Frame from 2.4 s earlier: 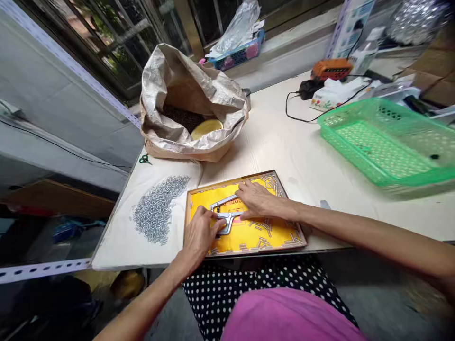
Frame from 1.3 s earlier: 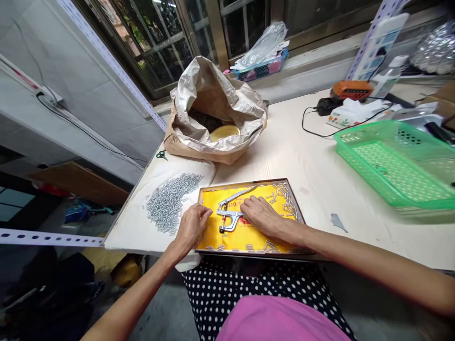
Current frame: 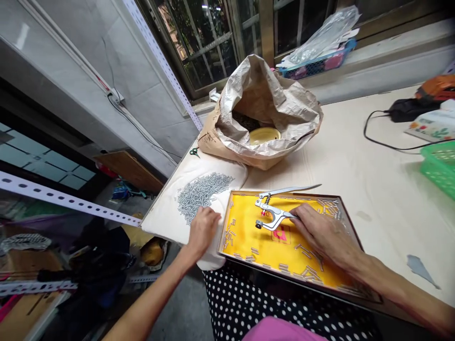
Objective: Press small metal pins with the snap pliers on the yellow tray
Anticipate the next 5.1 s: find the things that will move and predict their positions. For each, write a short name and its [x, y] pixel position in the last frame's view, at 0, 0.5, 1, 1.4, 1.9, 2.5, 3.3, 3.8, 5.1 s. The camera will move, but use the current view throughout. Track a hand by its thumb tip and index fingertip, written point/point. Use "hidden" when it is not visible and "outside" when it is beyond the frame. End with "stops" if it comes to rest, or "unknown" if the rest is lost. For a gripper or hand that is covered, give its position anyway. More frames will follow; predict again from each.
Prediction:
silver metal snap pliers: [277, 211] [268, 224] [266, 221] [268, 221] [269, 223] [269, 226] [269, 226] [268, 226] [272, 227]
left hand: [219, 217]/[221, 220] [215, 199]/[216, 205] [252, 222]/[252, 223] [255, 227]/[254, 228] [259, 231]/[253, 236] [261, 235]/[253, 239] [263, 237]/[252, 239] [261, 237]/[251, 239] [272, 235]/[268, 216]
right hand: [295, 220]/[292, 222] [281, 229]/[283, 234] [283, 226]/[281, 229] [285, 226]/[281, 228] [283, 226]/[283, 231] [284, 230]/[282, 234] [283, 230]/[282, 232] [282, 229]/[281, 232] [282, 234]/[283, 215]

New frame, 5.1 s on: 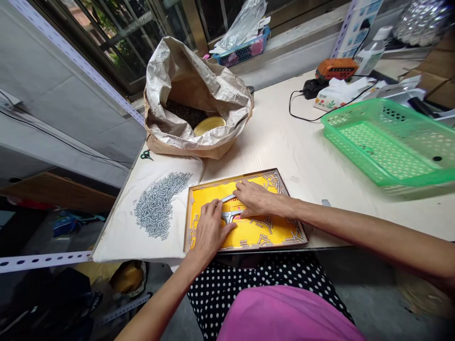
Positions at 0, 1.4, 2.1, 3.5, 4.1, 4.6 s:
silver metal snap pliers: [230, 213] [231, 209] [235, 196] [225, 210] stops
left hand: [230, 220]/[225, 204] [208, 217]/[211, 223] [206, 223]/[205, 228] [215, 219]/[216, 225] [242, 224]/[248, 221] [218, 216]/[220, 217]
right hand: [239, 216]/[238, 198] [247, 210]/[246, 214] [249, 200]/[250, 200] [240, 209]/[238, 212] [241, 187]/[235, 188] [235, 208]/[241, 204]

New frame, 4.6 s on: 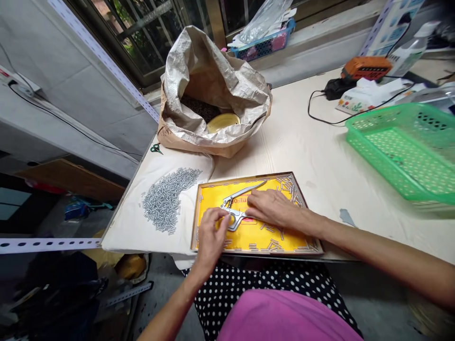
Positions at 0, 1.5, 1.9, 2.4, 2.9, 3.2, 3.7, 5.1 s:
left hand: [229, 217]/[231, 218] [226, 228]/[221, 237] [228, 228]/[222, 234] [225, 223]/[221, 230] [225, 223]/[222, 231] [228, 225]/[222, 233] [227, 227]/[223, 235] [245, 218]/[243, 218]
right hand: [246, 210]/[252, 206] [250, 221]/[248, 224] [250, 222]/[248, 225] [253, 222]/[248, 226] [255, 222]/[248, 225] [255, 224]/[247, 227] [245, 229]/[247, 218] [250, 216]/[248, 216]

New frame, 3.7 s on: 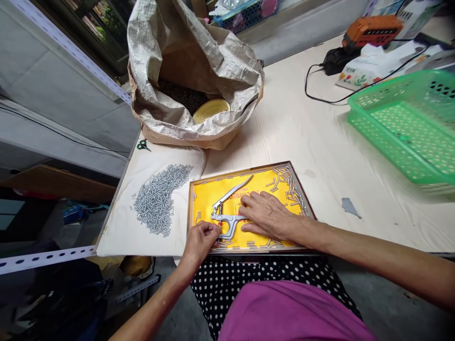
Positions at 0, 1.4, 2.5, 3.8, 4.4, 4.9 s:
silver metal snap pliers: [231, 217] [240, 208] [237, 214] [273, 196] [270, 189] [258, 187]
left hand: [222, 226]/[219, 233] [241, 214]/[239, 214] [221, 232]/[221, 241] [238, 227]/[235, 232] [243, 221]/[246, 225] [257, 232]/[256, 244]
right hand: [242, 226]/[243, 214] [246, 211]/[244, 212] [254, 188]/[252, 189] [314, 172]/[297, 165] [317, 168]/[301, 161] [300, 165]/[284, 157]

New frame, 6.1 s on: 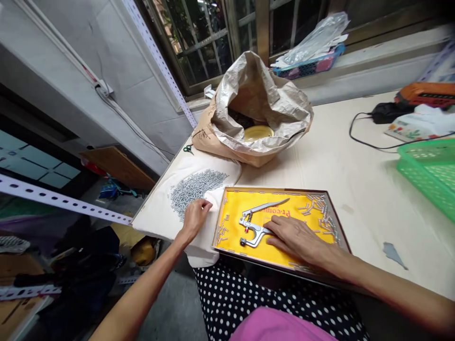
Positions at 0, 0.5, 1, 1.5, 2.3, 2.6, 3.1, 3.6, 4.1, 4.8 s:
silver metal snap pliers: [257, 227] [259, 227] [257, 228] [257, 228] [255, 228] [256, 227] [257, 227] [257, 228] [257, 229] [266, 225]
left hand: [210, 205]/[211, 208] [237, 226]/[238, 232] [247, 230]/[240, 233] [249, 235]/[243, 237] [252, 239]/[244, 241] [253, 239]/[244, 242] [254, 240]/[243, 242] [249, 240]/[244, 243] [249, 235]/[244, 231] [266, 229]/[266, 225]
right hand: [268, 237]/[269, 234] [269, 231]/[271, 233] [274, 237]/[268, 238] [276, 238]/[264, 238] [269, 235]/[268, 235] [268, 238]/[265, 205] [267, 234]/[264, 207] [271, 238]/[269, 210] [272, 238]/[272, 217] [273, 225]/[269, 226]

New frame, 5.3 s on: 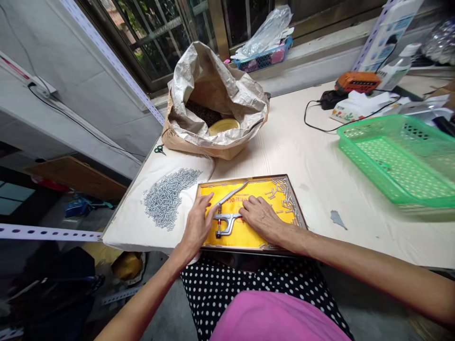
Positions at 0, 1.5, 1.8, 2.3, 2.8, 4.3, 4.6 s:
left hand: [216, 207]/[217, 196] [173, 208]/[175, 208] [179, 207]/[180, 207] [177, 206]/[178, 208] [176, 207]/[178, 208] [221, 227]/[218, 230] [224, 228]/[218, 232]
right hand: [244, 216]/[244, 218] [249, 211]/[251, 214] [247, 218]/[251, 221] [243, 219]/[245, 219] [231, 212]/[230, 210] [252, 222]/[247, 225] [252, 223]/[245, 225]

